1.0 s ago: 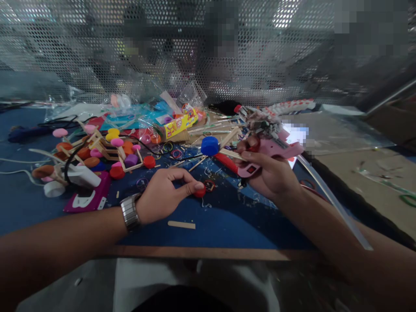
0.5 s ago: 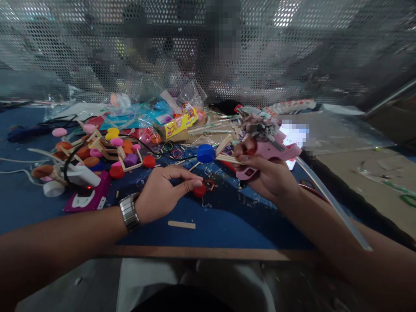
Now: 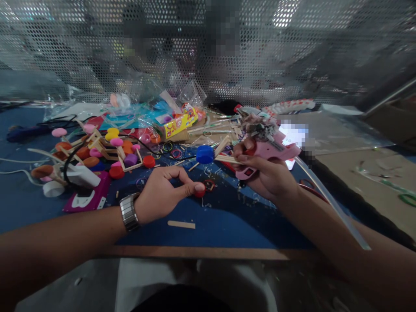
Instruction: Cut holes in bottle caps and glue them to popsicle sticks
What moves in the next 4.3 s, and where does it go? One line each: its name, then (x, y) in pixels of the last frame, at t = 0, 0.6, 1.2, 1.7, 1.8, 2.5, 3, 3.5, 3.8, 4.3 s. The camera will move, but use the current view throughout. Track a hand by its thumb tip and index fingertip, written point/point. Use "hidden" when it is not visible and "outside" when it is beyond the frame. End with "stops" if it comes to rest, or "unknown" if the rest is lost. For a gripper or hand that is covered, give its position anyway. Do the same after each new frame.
left hand: (206, 184)/(192, 191) (202, 181)/(203, 179) (210, 194)/(197, 197) (206, 173)/(186, 196) (205, 172)/(189, 192) (208, 188)/(190, 180) (206, 185)/(197, 188) (204, 181)/(193, 186) (201, 179)/(203, 176) (203, 183)/(202, 172)

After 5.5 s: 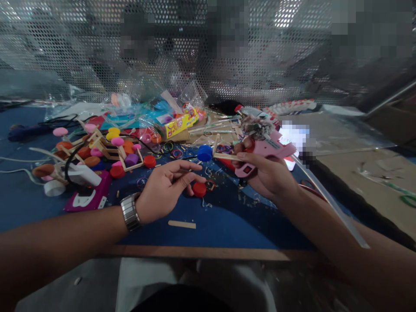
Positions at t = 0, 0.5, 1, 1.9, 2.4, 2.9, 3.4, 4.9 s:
pink hot glue gun: (265, 146) (264, 145) (265, 146) (257, 157) (254, 161) stops
popsicle stick frame with blue cap: (215, 154) (215, 154) (215, 154) (207, 173) (200, 177) (183, 161) stops
left hand: (201, 174)/(201, 170) (208, 190)/(195, 177) (191, 167)/(189, 162) (204, 185)/(198, 167) (200, 181)/(200, 175) (181, 164)/(183, 160) stops
right hand: (233, 157)/(249, 147) (234, 157)/(249, 148) (234, 158)/(248, 147) (228, 167)/(239, 162) (228, 174)/(234, 172) (245, 175)/(238, 174) (242, 176)/(234, 172) (244, 176)/(243, 176)

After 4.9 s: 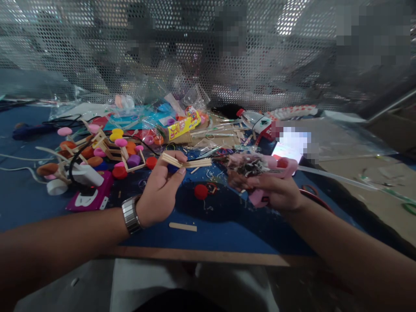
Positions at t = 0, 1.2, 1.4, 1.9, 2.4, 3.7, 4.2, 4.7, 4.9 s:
pink hot glue gun: (259, 166) (259, 168) (259, 168) (259, 168) (260, 169) (251, 169) (224, 182) (253, 162) (256, 160)
popsicle stick frame with blue cap: (185, 164) (185, 163) (185, 164) (185, 165) (185, 164) (181, 161) (184, 167) (191, 171) (194, 173)
red bottle cap: (201, 192) (201, 192) (201, 192) (201, 192) (201, 192) (201, 192) (201, 190) (226, 170) (230, 174)
left hand: (184, 167)/(186, 162) (184, 166)/(185, 161) (185, 168)/(184, 163) (186, 169)/(185, 164) (185, 168)/(184, 163) (183, 166)/(183, 160) (186, 169)/(186, 168) (188, 173)/(193, 170) (193, 175)/(196, 175)
right hand: (247, 179)/(245, 180) (249, 183)/(233, 173) (247, 183)/(233, 171) (246, 182)/(241, 177) (247, 184)/(234, 171) (232, 182)/(222, 170) (205, 198)/(203, 182) (222, 176)/(231, 173) (232, 170)/(232, 167)

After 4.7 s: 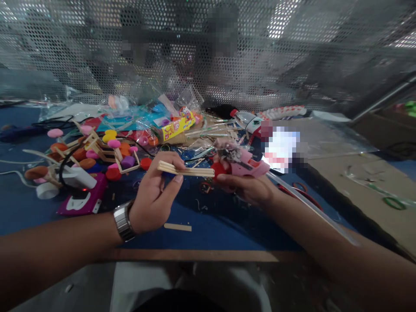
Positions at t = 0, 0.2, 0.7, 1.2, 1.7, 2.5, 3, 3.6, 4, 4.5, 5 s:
pink hot glue gun: (244, 162) (246, 160) (249, 159) (253, 160) (252, 163) (251, 165) stops
popsicle stick frame with blue cap: (184, 172) (188, 174) (188, 175) (189, 175) (188, 176) (191, 179) stops
red bottle cap: (218, 171) (221, 174) (224, 169) (223, 172) (221, 173) (221, 178) stops
left hand: (181, 174)/(186, 171) (186, 176)/(189, 176) (189, 178)/(190, 179) (189, 177)/(190, 178) (189, 178)/(190, 181) (188, 181)/(191, 186) (191, 182)/(193, 186) stops
right hand: (215, 176)/(224, 173) (224, 171)/(224, 168) (221, 178)/(229, 163) (220, 182)/(232, 168) (227, 174)/(231, 170) (224, 182)/(231, 171) (224, 185)/(230, 171) (227, 186)/(227, 172) stops

